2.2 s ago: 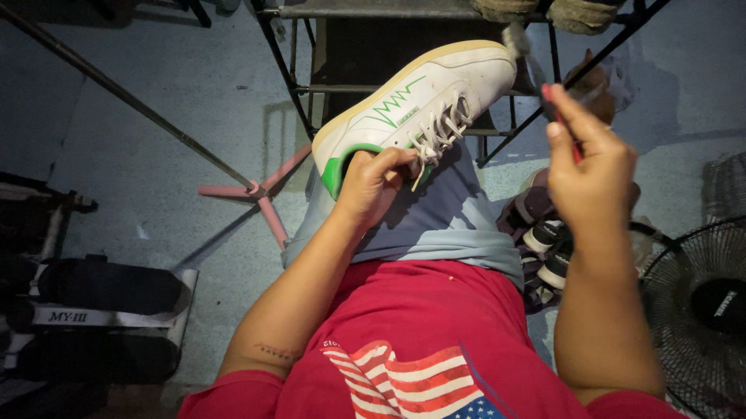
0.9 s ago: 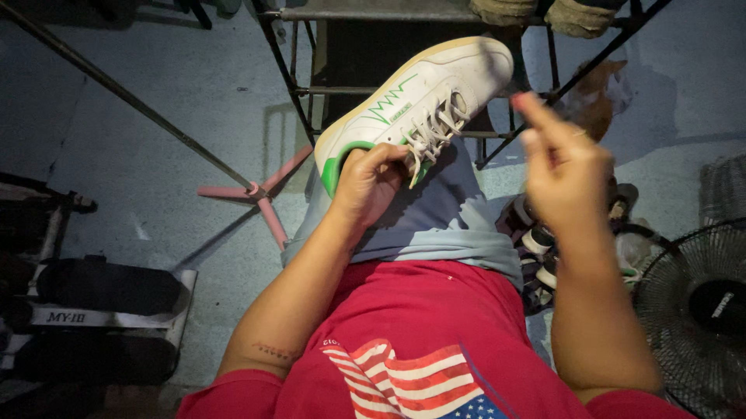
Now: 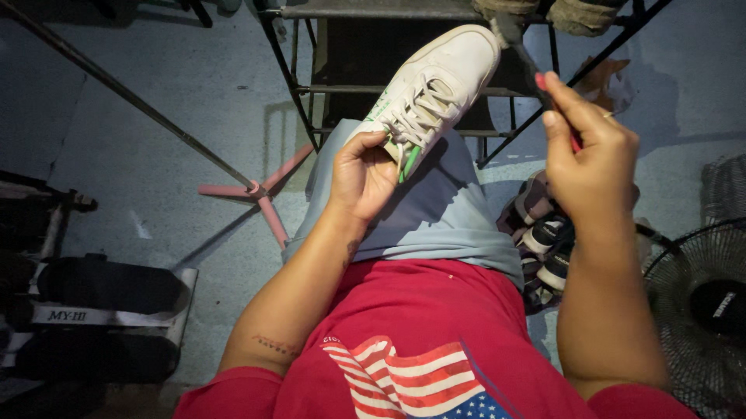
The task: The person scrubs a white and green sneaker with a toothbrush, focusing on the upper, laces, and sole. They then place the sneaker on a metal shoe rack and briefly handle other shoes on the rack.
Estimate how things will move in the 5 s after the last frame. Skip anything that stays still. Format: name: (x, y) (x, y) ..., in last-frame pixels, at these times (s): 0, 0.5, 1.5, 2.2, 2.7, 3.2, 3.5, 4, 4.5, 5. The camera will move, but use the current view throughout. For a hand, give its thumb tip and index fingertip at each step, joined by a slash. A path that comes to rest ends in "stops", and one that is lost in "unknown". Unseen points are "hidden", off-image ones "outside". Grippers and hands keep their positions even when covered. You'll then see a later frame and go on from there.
white and green sneaker: (429, 99) (418, 97) (416, 67) (404, 104) stops
black and red toothbrush: (540, 80) (479, 119) (581, 65) (432, 145) (510, 62) (453, 115) (417, 170) (515, 63) (464, 107) (511, 68)
left hand: (380, 134)/(402, 105) (369, 111)/(385, 105) (379, 94)/(388, 99) (361, 83)/(390, 91) (365, 82)/(396, 93) (359, 80)/(392, 82) (359, 80)/(391, 81) (360, 80)/(394, 84) (356, 76)/(395, 85) (350, 73)/(392, 84)
right hand: (552, 117)/(551, 78) (490, 148)/(487, 115) (575, 109)/(579, 69) (469, 166)/(433, 144) (528, 90)/(517, 59) (475, 138)/(454, 109) (465, 182)/(420, 163) (534, 90)/(525, 57) (481, 130)/(464, 105) (528, 99)/(510, 71)

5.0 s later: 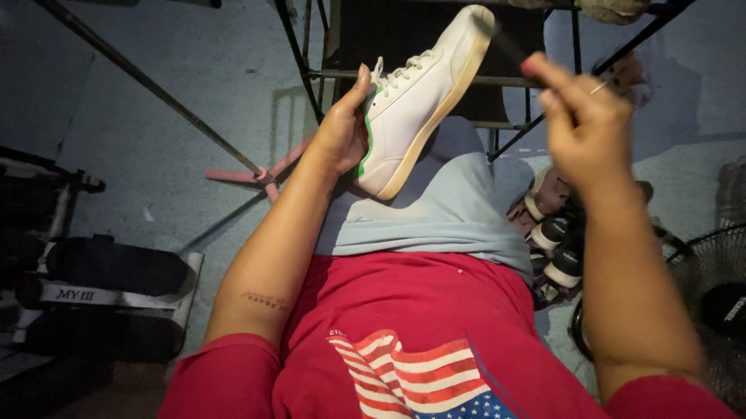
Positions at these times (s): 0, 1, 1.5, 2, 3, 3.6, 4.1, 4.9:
white and green sneaker: (420, 100) (408, 89) (397, 91) (405, 90) (391, 87) (392, 89) (398, 84) (414, 76)
black and red toothbrush: (529, 66) (433, 172) (428, 184) (492, 98) (436, 99) (511, 64) (498, 69) (546, 48)
left hand: (362, 68)/(405, 80) (376, 89)/(389, 87) (368, 86)/(383, 83) (375, 89)/(391, 86) (359, 76)/(375, 72) (359, 65)/(384, 68) (363, 73)/(384, 75) (394, 106)/(411, 101)
right hand: (545, 99)/(528, 69) (459, 190)/(434, 167) (459, 196)/(430, 175) (518, 120)/(497, 94) (464, 123)/(436, 97) (523, 103)/(515, 77) (509, 100)/(496, 69) (557, 85)/(556, 45)

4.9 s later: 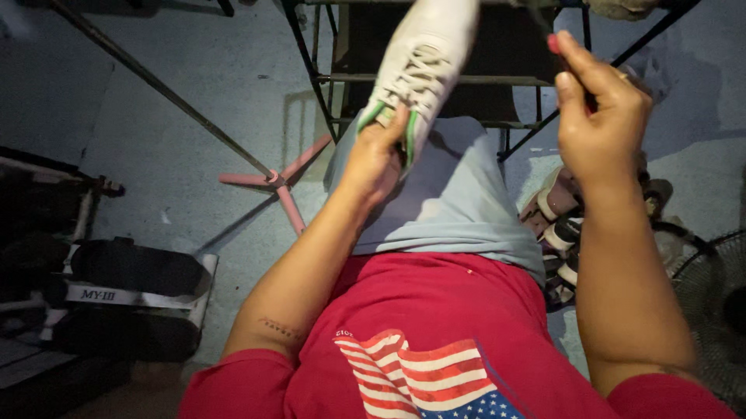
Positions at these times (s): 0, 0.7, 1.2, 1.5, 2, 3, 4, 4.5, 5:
white and green sneaker: (420, 76) (415, 73) (425, 82) (424, 83) (426, 111) (439, 121) (427, 115) hidden hidden
black and red toothbrush: (554, 43) (526, 99) (554, 72) (509, 95) (558, 103) (477, 150) (471, 157) (554, 126) (510, 128)
left hand: (400, 107)/(418, 101) (422, 129)/(422, 123) (440, 141)/(439, 129) (438, 140)/(439, 128) (432, 162)/(457, 128) (443, 172)/(462, 138) (432, 164)/(444, 150) unknown
right hand: (566, 81)/(564, 40) (539, 128)/(533, 94) (551, 109)/(564, 66) (514, 131)/(511, 94) (553, 138)/(558, 102) (497, 181)/(489, 151) (481, 189)/(477, 158) (553, 147)/(558, 124) (513, 157)/(512, 128)

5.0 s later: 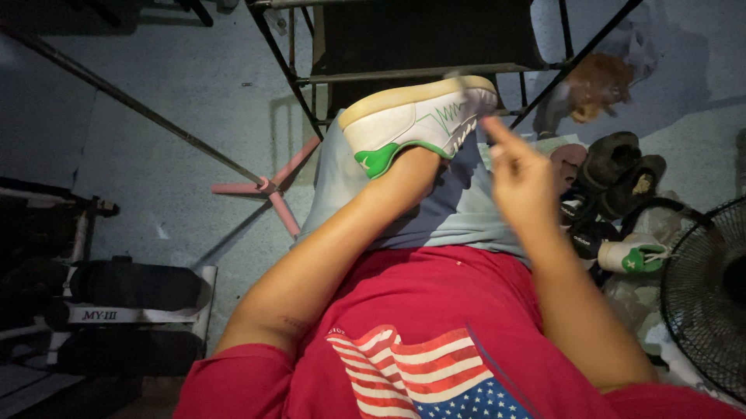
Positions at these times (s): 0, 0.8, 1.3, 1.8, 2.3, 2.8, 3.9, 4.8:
white and green sneaker: hidden hidden hidden hidden (411, 117) (409, 115) (420, 4) outside
black and red toothbrush: (486, 122) (526, 125) (481, 123) (525, 114) (525, 127) (450, 149) outside outside
right hand: (491, 151)/(488, 122) (534, 148)/(534, 123) (487, 151)/(482, 123) (528, 143)/(528, 114) (529, 153)/(530, 129) (464, 178)/(457, 147) (577, 35)/outside outside

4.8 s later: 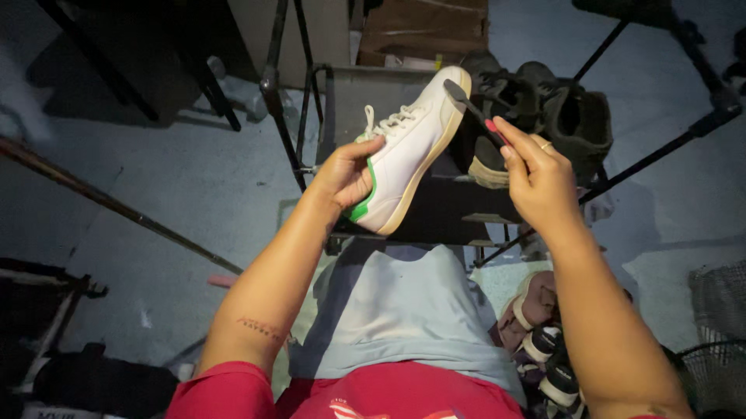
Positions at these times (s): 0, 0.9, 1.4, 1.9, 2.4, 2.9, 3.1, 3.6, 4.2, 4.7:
white and green sneaker: (410, 151) (399, 141) (413, 142) (418, 145) (416, 142) (410, 144) (409, 144) (413, 143) (423, 164) (418, 164)
black and red toothbrush: (490, 125) (420, 204) (493, 123) (492, 110) (424, 220) (491, 118) (488, 120) (454, 202) (512, 126) (449, 205)
left hand: (379, 138)/(400, 133) (368, 132)/(389, 129) (380, 130)/(403, 129) (389, 133)/(409, 134) (384, 128)/(406, 131) (383, 131)/(402, 133) (383, 131)/(403, 134) (383, 134)/(403, 134) (394, 168)/(411, 160) (377, 165)/(400, 158)
right hand: (507, 149)/(501, 118) (450, 217)/(423, 195) (508, 143)/(498, 115) (509, 132)/(499, 107) (460, 222)/(430, 204) (511, 136)/(500, 113) (505, 139)/(495, 114) (480, 212)/(458, 191) (528, 145)/(518, 118) (481, 221)/(457, 208)

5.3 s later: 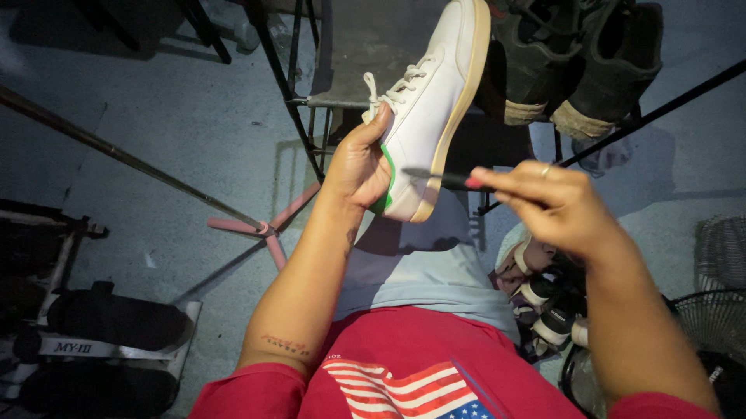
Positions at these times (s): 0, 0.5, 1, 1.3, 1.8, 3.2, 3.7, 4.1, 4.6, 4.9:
white and green sneaker: (434, 107) (435, 109) (443, 119) (430, 116) (431, 116) (430, 110) (446, 94) (438, 100) (412, 92) (397, 104)
black and red toothbrush: (472, 183) (452, 201) (577, 63) (553, 80) (523, 87) (467, 162) (594, 63) (569, 79) (456, 148) (550, 86)
left hand: (383, 107)/(411, 97) (384, 107)/(412, 97) (392, 120)/(416, 110) (386, 119)/(406, 104) (384, 118)/(406, 105) (370, 102)/(409, 96) (443, 161)/(448, 136) (454, 165)/(446, 156) (423, 170)/(424, 162) (410, 159)/(419, 149)
right hand: (504, 197)/(483, 171) (487, 214)/(461, 192) (591, 94)/(585, 61) (571, 103)/(567, 71) (540, 107)/(534, 83) (497, 171)/(480, 148) (605, 103)/(608, 65) (579, 114)/(582, 80) (485, 170)/(471, 137) (551, 130)/(562, 84)

